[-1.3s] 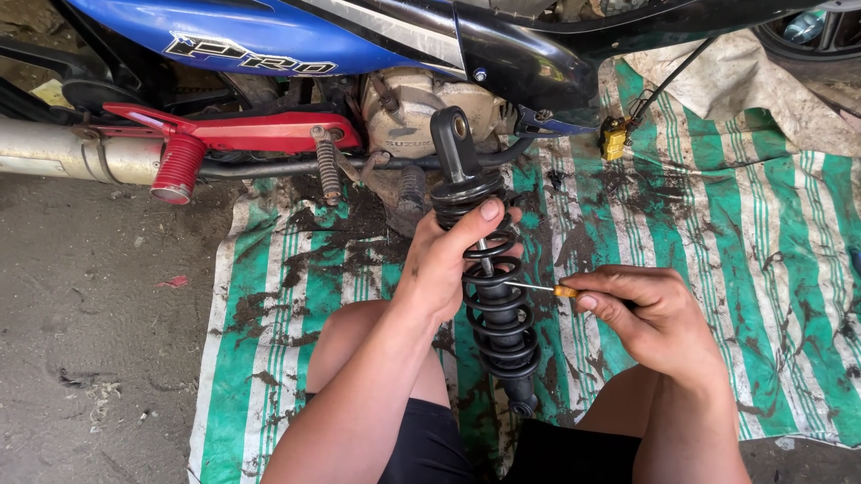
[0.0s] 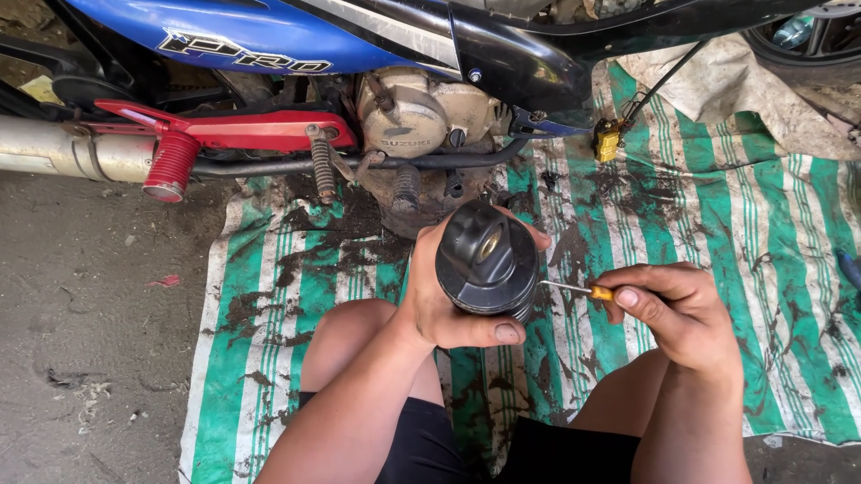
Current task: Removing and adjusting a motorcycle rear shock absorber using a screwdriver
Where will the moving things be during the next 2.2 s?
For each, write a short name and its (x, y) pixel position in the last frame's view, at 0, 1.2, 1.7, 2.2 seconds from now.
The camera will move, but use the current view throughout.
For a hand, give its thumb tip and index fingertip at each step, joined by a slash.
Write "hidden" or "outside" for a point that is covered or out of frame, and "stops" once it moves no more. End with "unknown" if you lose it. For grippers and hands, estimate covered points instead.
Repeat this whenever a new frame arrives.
black shock absorber: (487, 266) (511, 266) (516, 271) (520, 271)
yellow-handled screwdriver: (599, 292) (580, 309) (570, 318) (574, 323)
left hand: (513, 335)/(523, 244) (521, 336)/(527, 261) (528, 345)/(539, 261) (536, 339)/(544, 259)
right hand: (621, 298)/(607, 284) (599, 315)/(587, 303) (591, 326)/(576, 312) (598, 335)/(584, 318)

